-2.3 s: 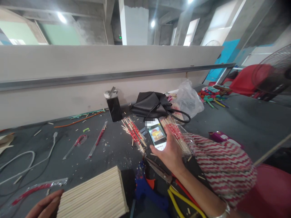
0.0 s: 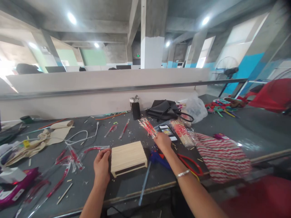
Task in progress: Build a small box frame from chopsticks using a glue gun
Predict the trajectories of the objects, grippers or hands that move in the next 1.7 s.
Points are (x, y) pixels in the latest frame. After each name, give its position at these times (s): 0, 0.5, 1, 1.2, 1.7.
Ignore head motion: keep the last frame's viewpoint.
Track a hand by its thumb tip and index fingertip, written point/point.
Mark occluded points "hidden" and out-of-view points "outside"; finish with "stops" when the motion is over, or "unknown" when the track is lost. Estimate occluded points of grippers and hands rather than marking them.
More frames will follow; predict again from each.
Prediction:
red and yellow scissors: (179, 159) (179, 159) (179, 159) (174, 156) (198, 172)
right hand: (156, 136)/(158, 135) (159, 137)/(157, 135) (184, 128)/(181, 140) (175, 149)/(175, 148) (164, 150)/(165, 151)

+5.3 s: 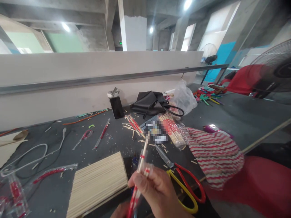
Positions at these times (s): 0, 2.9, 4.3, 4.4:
bare wooden chopstick: (141, 163) (167, 176) (144, 180) (143, 178)
clear and red chopstick wrapper: (135, 197) (28, 180) (36, 217) (36, 217)
chopsticks in red wrapper: (145, 174) (125, 158) stops
right hand: (136, 176)/(131, 189) (176, 141)/(175, 152) (126, 159)/(130, 168) (128, 156)/(132, 165)

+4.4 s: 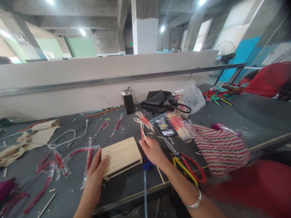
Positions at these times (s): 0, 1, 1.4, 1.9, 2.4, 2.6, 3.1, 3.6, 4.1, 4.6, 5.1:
bare wooden chopstick: (153, 157) (151, 159) (154, 158) (131, 178) (108, 167) (106, 166) (105, 160) (107, 149) (114, 148) (138, 156) (124, 144)
left hand: (107, 153)/(103, 148) (108, 152)/(103, 147) (103, 152)/(99, 147) (124, 176)/(130, 169) (105, 165)/(114, 170) (111, 170)/(120, 184) (122, 173)/(125, 172) (127, 177)/(129, 170) (120, 164)/(124, 163) (135, 174)/(140, 180) (123, 167)/(127, 170)
right hand: (141, 140)/(144, 147) (138, 145)/(140, 150) (144, 138)/(147, 148) (125, 182)/(122, 182) (126, 185)/(125, 195) (123, 188)/(120, 198) (126, 183)/(128, 196) (127, 179)/(127, 196) (132, 173)/(130, 178) (134, 163)/(134, 166) (152, 139)/(150, 140)

